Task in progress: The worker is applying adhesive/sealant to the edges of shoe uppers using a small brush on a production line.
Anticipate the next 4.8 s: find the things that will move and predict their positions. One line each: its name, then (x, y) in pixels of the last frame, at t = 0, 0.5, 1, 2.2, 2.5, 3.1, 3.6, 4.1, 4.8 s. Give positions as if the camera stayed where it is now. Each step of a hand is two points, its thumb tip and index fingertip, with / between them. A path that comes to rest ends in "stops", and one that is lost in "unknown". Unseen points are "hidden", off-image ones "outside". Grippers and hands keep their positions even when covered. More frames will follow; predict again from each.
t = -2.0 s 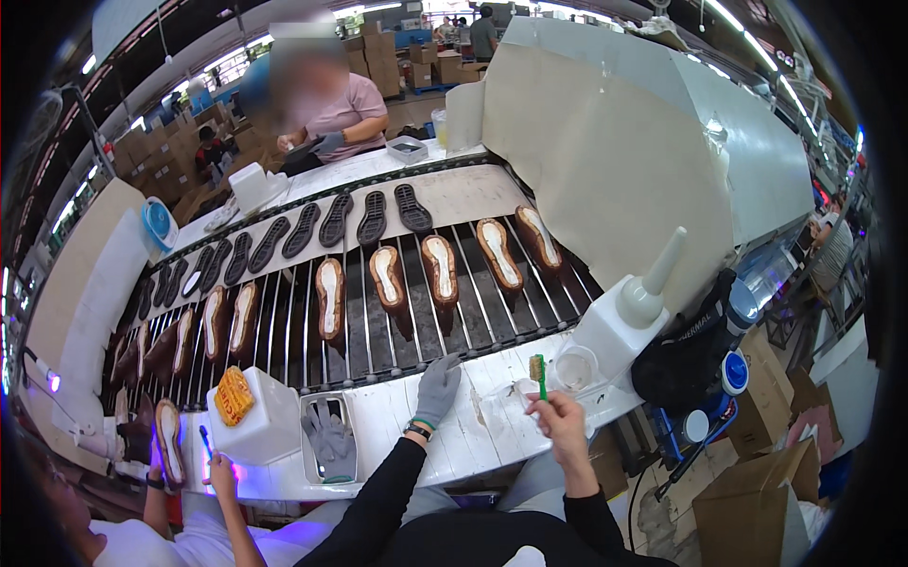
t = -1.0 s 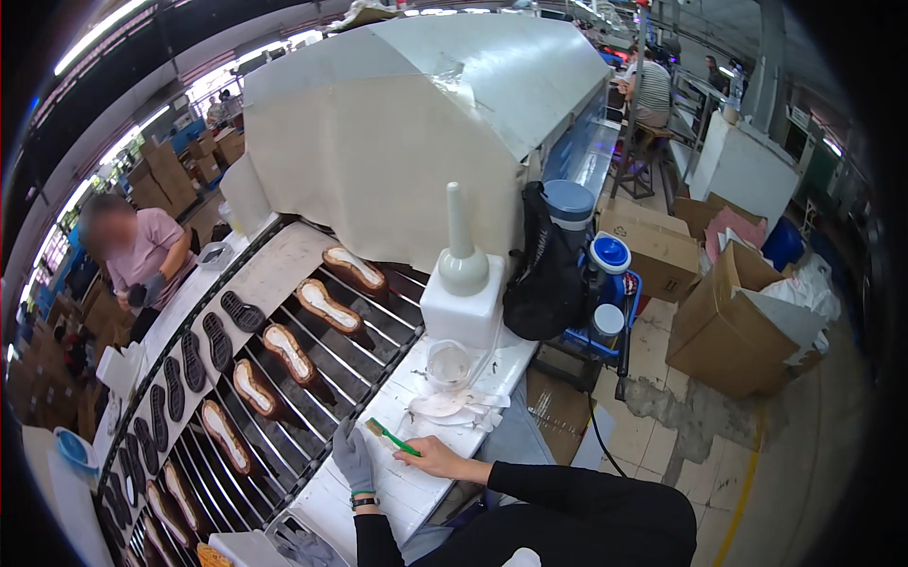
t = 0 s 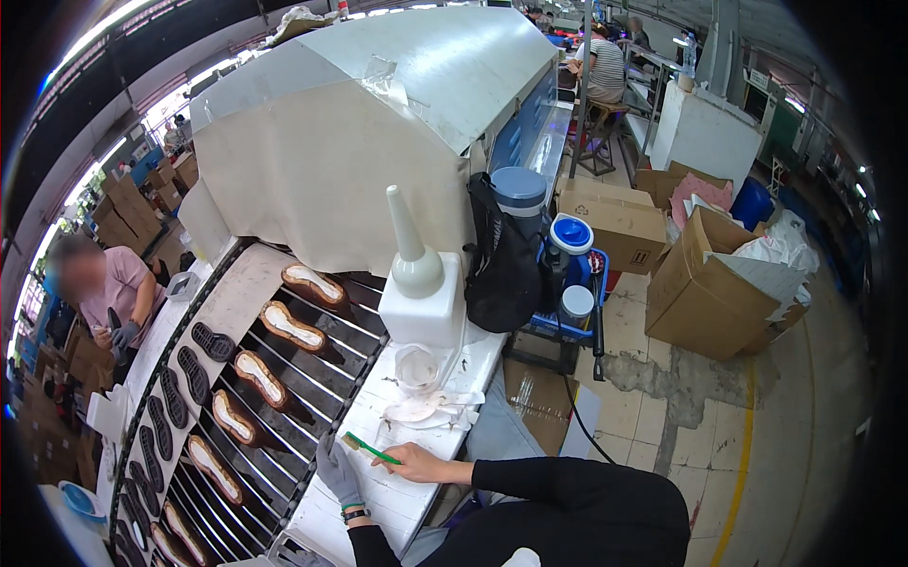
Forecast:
green toothbrush: (372, 451) (372, 452) (372, 453) (372, 452) (372, 453) (373, 452) (379, 448) (388, 440) (339, 287)
right hand: (387, 465)/(374, 462) (389, 466)/(376, 464) (390, 465)/(377, 466) (390, 467)/(378, 467) (390, 467)/(378, 466) (389, 468)/(377, 468) (395, 462)/(381, 463) (392, 455)/(380, 452) (338, 309)/(349, 297)

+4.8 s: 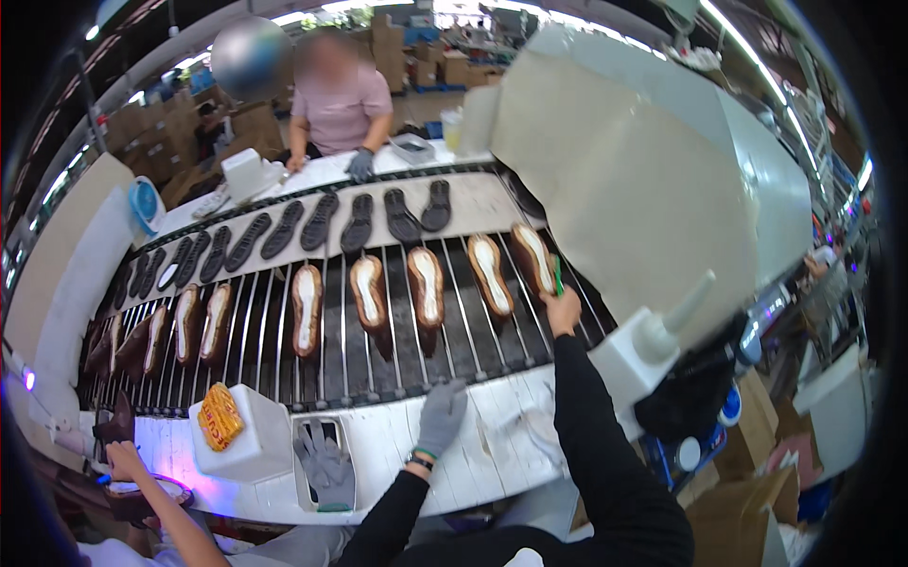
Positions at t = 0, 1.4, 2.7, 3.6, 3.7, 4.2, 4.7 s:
green toothbrush: (558, 278) (588, 259) (593, 412) (505, 476) (510, 466) (523, 413) (521, 420)
brown leather boot upper: (535, 264) (520, 329) (425, 479) (479, 489) stops
left hand: (463, 397)/(461, 386) (497, 392)/(483, 369) (435, 494)/(410, 468) (475, 496)/(458, 476) (478, 495)/(460, 474) (479, 490)/(457, 465) (489, 494)/(461, 464)
right hand: (541, 293)/(556, 292) (548, 305)/(551, 288) (599, 420)/(600, 418) (517, 486)/(518, 480) (522, 475)/(524, 472) (536, 422)/(538, 422) (534, 429)/(535, 433)

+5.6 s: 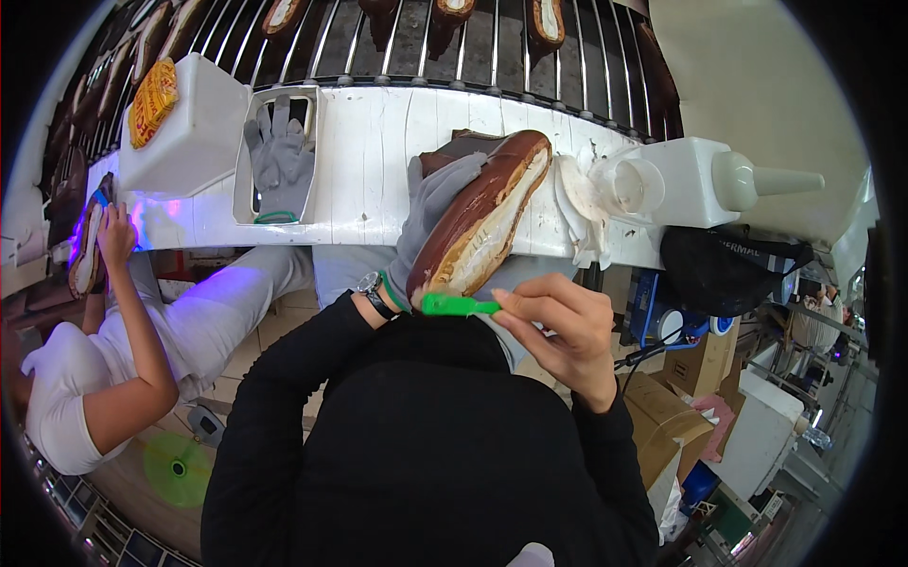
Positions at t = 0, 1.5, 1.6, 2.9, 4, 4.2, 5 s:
green toothbrush: (480, 306) (548, 249) (557, 214) (568, 132) (627, 213) (640, 189) (606, 160)
brown leather boot upper: (480, 220) (493, 219) (498, 218) (501, 149) (412, 191) (449, 194) (520, 212)
left hand: (493, 246)/(471, 174) (499, 275)/(527, 185) (495, 273)/(524, 186) (454, 193)/(519, 141) (381, 139)/(438, 143) (417, 134)/(461, 151) (525, 210)/(513, 150)
right hand: (498, 315)/(504, 302) (561, 263)/(568, 245) (563, 256)/(571, 239) (588, 147)/(603, 136) (636, 218)/(623, 217) (642, 209)/(632, 197) (619, 181)/(623, 169)

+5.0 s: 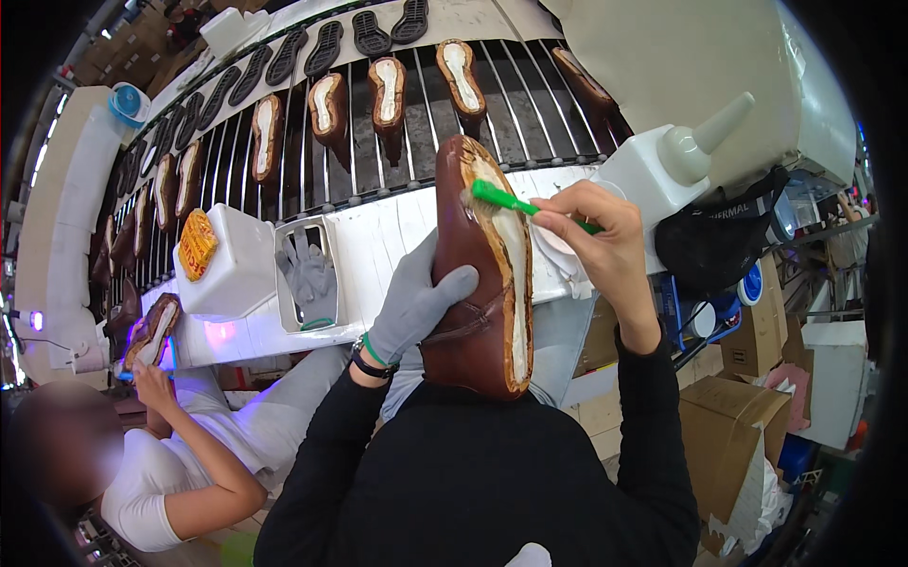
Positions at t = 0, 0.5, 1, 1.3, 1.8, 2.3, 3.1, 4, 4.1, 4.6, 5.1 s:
green toothbrush: (525, 207) (522, 186) (534, 246) (531, 295) (533, 276) (501, 219) (545, 304) (528, 298) (527, 293) (537, 304) (514, 274)
brown leather boot upper: (481, 272) (481, 279) (475, 285) (468, 278) (448, 256) (458, 259) (467, 285) (480, 337) (474, 340) (468, 351) (474, 333)
left hand: (474, 270)/(467, 227) (481, 283)/(472, 236) (462, 262)/(473, 238) (443, 247)/(461, 231) (401, 216)/(424, 208) (418, 224)/(432, 212) (436, 224)/(459, 232) (529, 330)/(538, 294) (543, 341)/(545, 310) (533, 347)/(532, 318) (543, 331)/(541, 301)
right hand: (540, 218)/(542, 208) (545, 189)/(547, 184) (556, 251)/(553, 237) (552, 299)/(548, 284) (551, 276)/(552, 276) (520, 227)/(523, 223) (561, 309)/(558, 297) (543, 305)/(531, 286) (542, 301)/(530, 282) (551, 309)/(537, 293) (538, 284)/(535, 271)

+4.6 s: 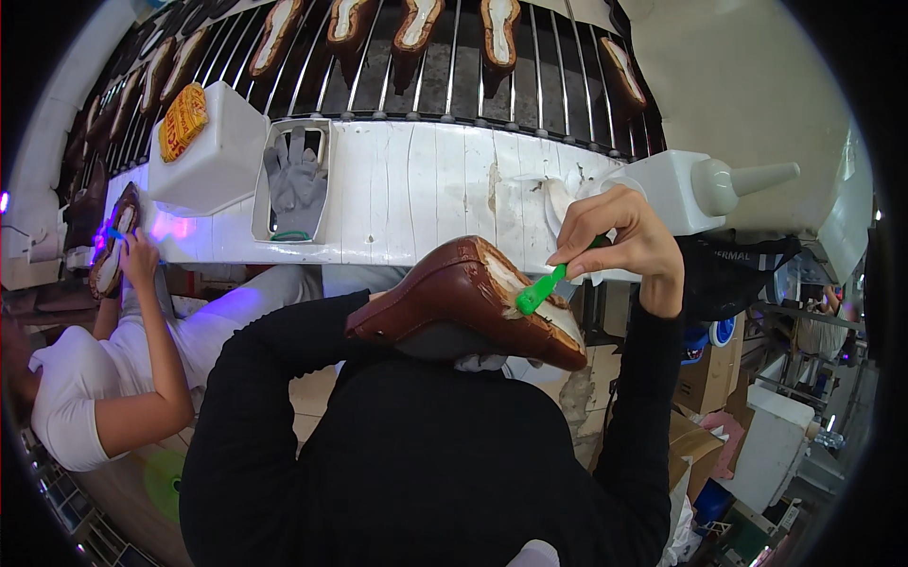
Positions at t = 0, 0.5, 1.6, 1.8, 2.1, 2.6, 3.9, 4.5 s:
green toothbrush: (556, 275) (541, 236) (634, 220) (619, 227) (619, 245) stops
brown leather boot upper: (468, 305) (479, 287) (423, 196) (381, 184) (405, 189) (553, 237) (539, 48) (539, 48)
left hand: (537, 319)/(538, 287) (550, 305)/(552, 273) (388, 136)/(441, 142) (344, 134)/(399, 133) (341, 140)/(389, 127) (423, 175)/(434, 159) (405, 243)/(408, 233) (447, 175)/(441, 148)
right hand: (569, 284)/(559, 264) (564, 255)/(562, 240) (641, 233)/(647, 233) (624, 238)/(631, 241) (517, 293)/(535, 228) (545, 300)/(571, 266) (523, 110)/(548, 103) (437, 189)/(435, 166)

